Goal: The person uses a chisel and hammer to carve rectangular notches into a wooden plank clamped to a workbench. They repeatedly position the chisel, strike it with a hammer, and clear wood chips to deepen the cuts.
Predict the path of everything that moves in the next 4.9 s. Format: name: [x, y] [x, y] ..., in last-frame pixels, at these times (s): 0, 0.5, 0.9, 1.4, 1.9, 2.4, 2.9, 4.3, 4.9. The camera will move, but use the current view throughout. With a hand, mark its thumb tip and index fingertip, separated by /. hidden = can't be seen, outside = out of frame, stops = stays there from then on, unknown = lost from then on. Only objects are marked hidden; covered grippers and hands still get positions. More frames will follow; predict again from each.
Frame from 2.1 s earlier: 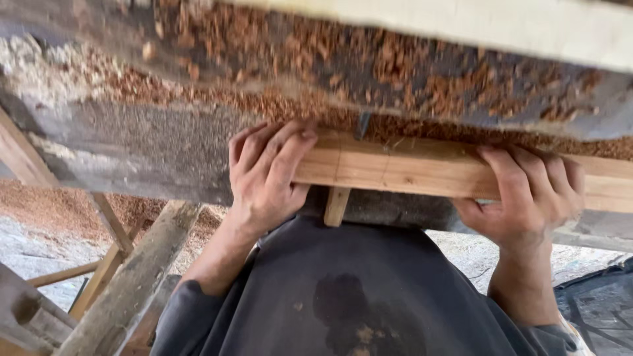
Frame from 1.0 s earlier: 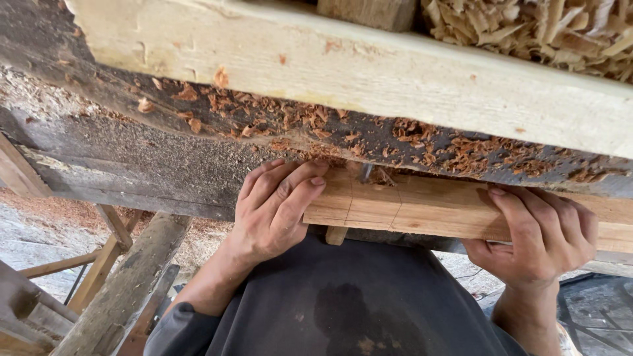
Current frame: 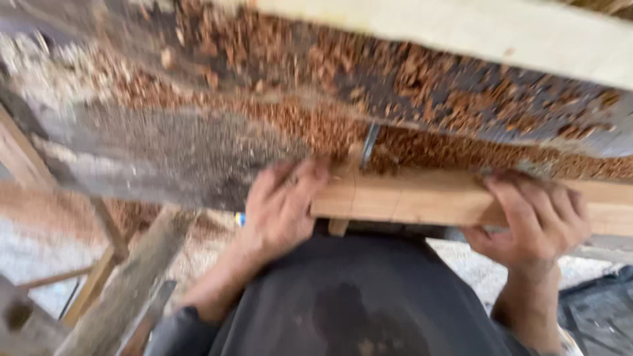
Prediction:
long wooden plank with mortise slots: [467, 201] [464, 198] [465, 196] [465, 190] [469, 183] [475, 194] [470, 187] [455, 188] [455, 192]
left hand: [304, 177]/[317, 164] [309, 179]/[323, 168] [311, 175]/[324, 165] [314, 168]/[324, 157] [309, 164]/[325, 149] [294, 165]/[317, 140] [288, 161]/[306, 141] [274, 144]/[292, 131] [279, 158]/[300, 135]
right hand: [464, 199]/[494, 173] [474, 200]/[497, 185] [474, 201]/[501, 184] [477, 201]/[502, 178] [479, 194]/[511, 169] [471, 191]/[504, 168] [458, 197]/[489, 170] [441, 190]/[474, 167] [455, 196]/[480, 174]

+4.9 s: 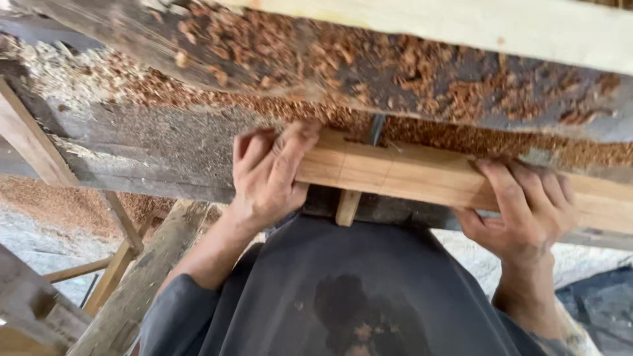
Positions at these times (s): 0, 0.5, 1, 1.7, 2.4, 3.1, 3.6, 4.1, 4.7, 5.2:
long wooden plank with mortise slots: [460, 181] [461, 194] [480, 191] [468, 176] [468, 170] [510, 273] outside [119, 216] [91, 220] [182, 173]
left hand: [287, 151]/[307, 127] [289, 146]/[312, 121] [311, 156]/[336, 134] [274, 142]/[290, 122] [285, 154]/[288, 127] [330, 250]/[322, 247] [365, 319]/[370, 299] [252, 257]/[242, 206] [224, 211]/[223, 193] [321, 213]/[297, 158]
right hand: [461, 186]/[485, 163] [446, 194]/[474, 172] [484, 191]/[505, 172] [454, 178]/[475, 157] [447, 171]/[471, 146] [447, 262]/[429, 235] [496, 292]/[526, 271] [320, 273]/[319, 224] [387, 246]/[410, 228] [377, 225]/[407, 196]

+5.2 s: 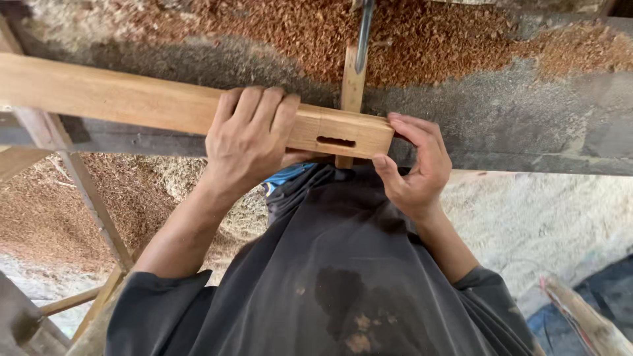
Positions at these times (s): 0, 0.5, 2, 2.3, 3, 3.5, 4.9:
long wooden plank with mortise slots: [183, 107] [191, 82] [206, 112] [206, 112] [191, 108] [187, 137] [182, 140]
claw hammer with black handle: hidden hidden hidden [524, 130] [453, 194] [399, 130] [394, 135]
left hand: [320, 155]/[292, 90] [309, 108]/[283, 77] unknown
right hand: [376, 153]/[401, 119] [453, 104]/[408, 107] [486, 205]/[481, 203] [623, 175]/[624, 110] [441, 188]/[445, 171] [396, 140]/[416, 112] [386, 145]/[412, 136]

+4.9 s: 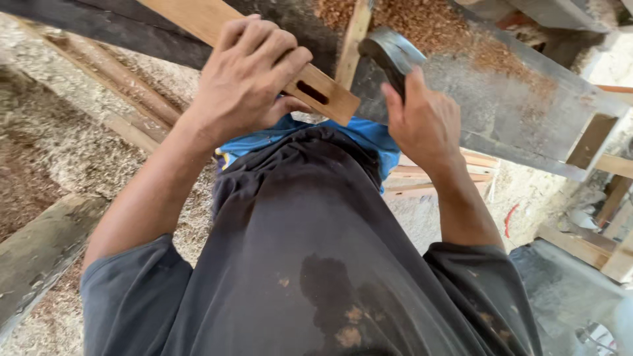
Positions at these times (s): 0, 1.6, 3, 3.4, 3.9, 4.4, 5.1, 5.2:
long wooden plank with mortise slots: [203, 15] [206, 13] outside outside outside outside outside outside
left hand: [301, 107]/[302, 57] [310, 108]/[311, 58] [308, 97]/[300, 19] [341, 94]/[327, 36] [332, 72]/[308, 26] [335, 51]/[311, 18] [332, 49]/[311, 14] [332, 48]/[311, 13]
right hand: [386, 89]/[406, 85] [391, 87]/[408, 86] [446, 6]/outside [436, 79]/[409, 86] [445, 61]/[402, 68] [452, 56]/[407, 61] [452, 40]/[410, 47] [452, 39]/[411, 44]

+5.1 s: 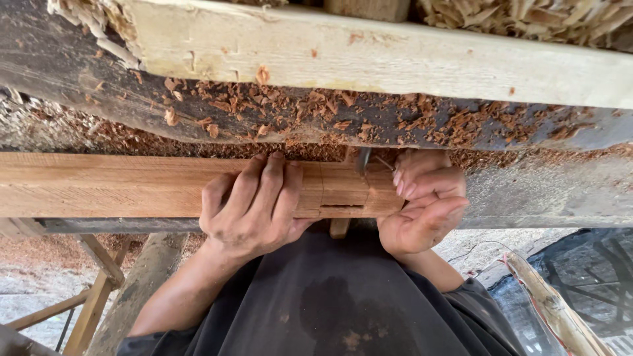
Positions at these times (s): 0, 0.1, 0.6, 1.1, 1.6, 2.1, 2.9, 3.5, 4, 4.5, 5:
long wooden plank with mortise slots: [193, 187] [194, 185] [187, 178] [181, 192] [197, 188] [193, 187] [201, 188] [203, 184] [199, 180] [194, 193] [207, 186]
left hand: [316, 199]/[290, 160] [317, 198]/[290, 158] [327, 183]/[290, 142] [329, 201]/[295, 160] [326, 200]/[297, 159] [317, 195]/[295, 157] [319, 195]/[301, 165] [315, 192]/[302, 158] [318, 186]/[302, 150] [330, 197]/[306, 162] [331, 196]/[310, 160]
right hand: [464, 209]/[415, 188] [465, 207]/[417, 186] [476, 186]/[428, 168] [450, 200]/[414, 188] [472, 207]/[423, 191] [486, 202]/[432, 186] [466, 196]/[430, 187] [483, 200]/[435, 187] [492, 193]/[440, 177] [471, 195]/[432, 187] [487, 199]/[440, 189]

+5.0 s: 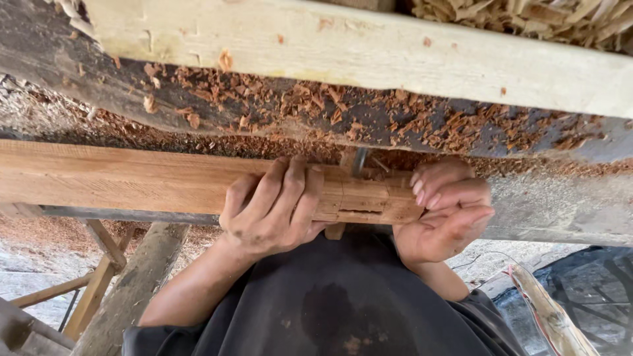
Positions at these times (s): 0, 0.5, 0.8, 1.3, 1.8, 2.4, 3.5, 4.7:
long wooden plank with mortise slots: [203, 184] [202, 179] [200, 177] [194, 190] [205, 189] [210, 185] [187, 192] [212, 175]
left hand: [329, 201]/[310, 163] [323, 195]/[309, 157] [325, 188]/[309, 148] [329, 202]/[313, 164] [334, 202]/[318, 166] [334, 200]/[321, 161] [325, 204]/[319, 166] [321, 176]/[326, 146]
right hand: [489, 215]/[441, 201] [498, 213]/[445, 195] [501, 202]/[454, 179] [490, 206]/[446, 193] [499, 214]/[451, 197] [504, 211]/[455, 195] [484, 197]/[444, 189] [501, 193]/[461, 183]

